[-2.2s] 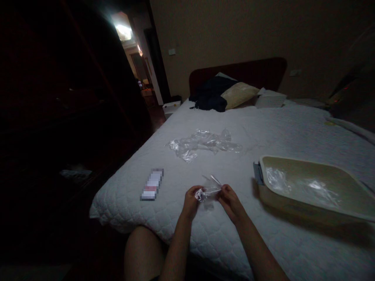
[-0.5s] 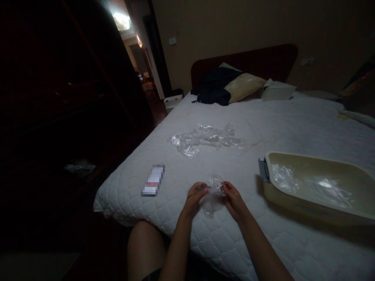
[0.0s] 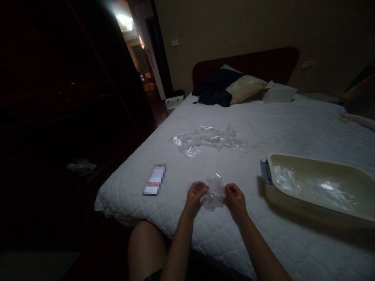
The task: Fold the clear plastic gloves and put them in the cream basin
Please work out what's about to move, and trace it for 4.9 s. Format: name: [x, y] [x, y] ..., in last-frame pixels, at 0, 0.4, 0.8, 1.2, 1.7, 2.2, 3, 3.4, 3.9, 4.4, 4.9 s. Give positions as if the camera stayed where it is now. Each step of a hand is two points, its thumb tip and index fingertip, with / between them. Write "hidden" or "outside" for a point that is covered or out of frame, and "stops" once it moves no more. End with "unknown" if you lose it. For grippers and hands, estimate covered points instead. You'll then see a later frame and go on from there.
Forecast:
clear plastic glove: [213, 193] [211, 195] [208, 193] [210, 194] [218, 193] [212, 191] [213, 193] [208, 183] [211, 186] [214, 202] [222, 204]
right hand: [225, 186]/[226, 189] [217, 190]/[221, 192] [212, 193]/[212, 191] [215, 191]/[214, 192] [233, 184]/[231, 183] [219, 190]/[220, 188] [237, 182]/[232, 180] [223, 188]/[226, 180] [227, 183]/[227, 182] [231, 188]/[228, 182] [238, 185]/[236, 181]

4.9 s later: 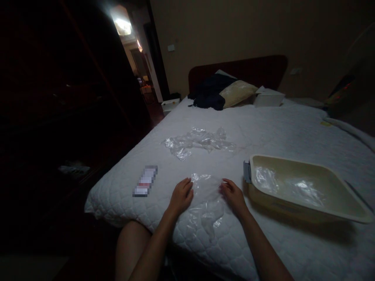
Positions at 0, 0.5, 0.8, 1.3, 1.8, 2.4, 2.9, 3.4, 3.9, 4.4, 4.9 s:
left hand: [193, 192]/[195, 184] [191, 192]/[194, 184] [191, 192]/[196, 184] [193, 193]/[194, 183] [193, 193]/[193, 183] [193, 193]/[193, 183] [193, 193]/[193, 183] [189, 189]/[192, 184] [187, 185]/[188, 184] [242, 206]/[242, 206] [239, 204]/[239, 204]
right hand: [222, 185]/[222, 181] [218, 176]/[217, 175] [216, 178]/[216, 175] [216, 174]/[217, 173] [224, 189]/[223, 194] [224, 215]/[223, 213] [212, 215]/[211, 215] [217, 221]/[217, 214] [242, 201]/[241, 202] [249, 200]/[247, 202] [248, 201]/[247, 202]

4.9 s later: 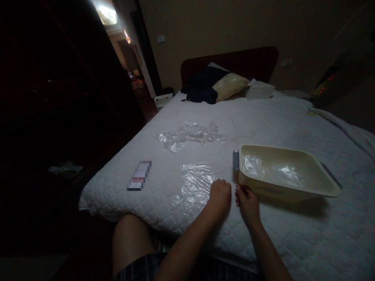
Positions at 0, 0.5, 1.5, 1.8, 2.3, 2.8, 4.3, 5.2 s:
clear plastic glove: [197, 191] [206, 195] [205, 192] [204, 192] [204, 192] [200, 195] [194, 188] [197, 183]
left hand: [228, 191]/[229, 191] [205, 178]/[206, 179] [200, 176]/[202, 178] [198, 176]/[200, 177] [198, 176]/[199, 175] [186, 171]/[188, 175] [174, 196]/[176, 197] [212, 190]/[212, 188]
right hand: [237, 187]/[236, 188] [234, 185]/[233, 185] [215, 174]/[212, 174] [214, 175]/[213, 173] [211, 173]/[210, 174] [213, 175]/[215, 175] [184, 193]/[184, 190] [227, 177]/[227, 175]

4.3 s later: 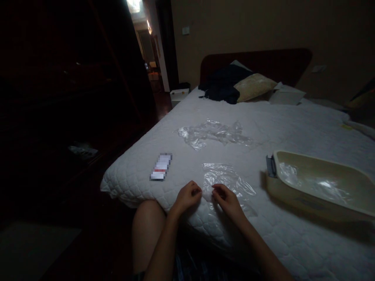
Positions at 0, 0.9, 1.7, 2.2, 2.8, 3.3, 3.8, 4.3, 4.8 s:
clear plastic glove: [223, 187] [223, 184] [224, 189] [233, 197] [230, 197] [228, 195] [229, 198] [221, 193] [225, 191]
left hand: [200, 193]/[202, 193] [244, 193]/[242, 191] [255, 192]/[252, 192] [234, 179]/[235, 180] [225, 178]/[225, 171] [237, 176]/[235, 177] [236, 174]/[235, 175] [200, 165]/[200, 166] [197, 171]/[196, 171]
right hand: [214, 191]/[212, 188] [257, 182]/[255, 179] [262, 185]/[257, 181] [248, 189]/[243, 180] [244, 193]/[235, 184] [245, 193]/[234, 184] [244, 193]/[233, 185] [241, 191]/[233, 183] [243, 183]/[238, 177]

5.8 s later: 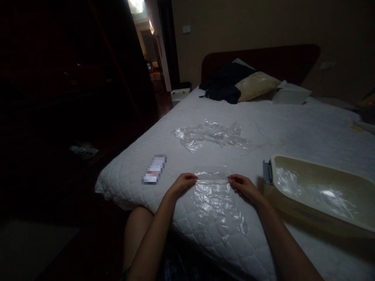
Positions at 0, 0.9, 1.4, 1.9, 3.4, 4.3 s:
left hand: [198, 181]/[198, 179] [197, 182]/[197, 176] [194, 179]/[193, 175] [194, 189]/[193, 189] [197, 193]/[196, 190] [192, 193]/[198, 187]
right hand: [230, 181]/[228, 179] [232, 180]/[228, 176] [233, 180]/[233, 175] [231, 189]/[232, 194] [229, 193]/[230, 193] [236, 190]/[233, 187]

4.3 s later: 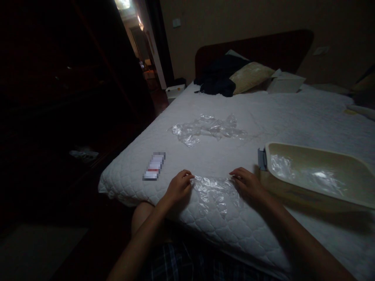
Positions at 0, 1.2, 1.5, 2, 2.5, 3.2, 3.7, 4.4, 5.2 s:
left hand: [191, 184]/[197, 178] [200, 180]/[197, 182] [206, 185]/[199, 180] [205, 184]/[201, 179] [199, 193]/[203, 192] [199, 194]/[205, 194] [199, 189]/[202, 190] [207, 196]/[208, 195] [211, 197]/[217, 194]
right hand: [233, 178]/[230, 176] [231, 184]/[233, 181] [231, 185]/[234, 183] [233, 187]/[234, 183] [241, 193]/[238, 194] [235, 189]/[229, 187] [237, 186]/[237, 187] [231, 192]/[228, 190] [229, 205]/[220, 196]

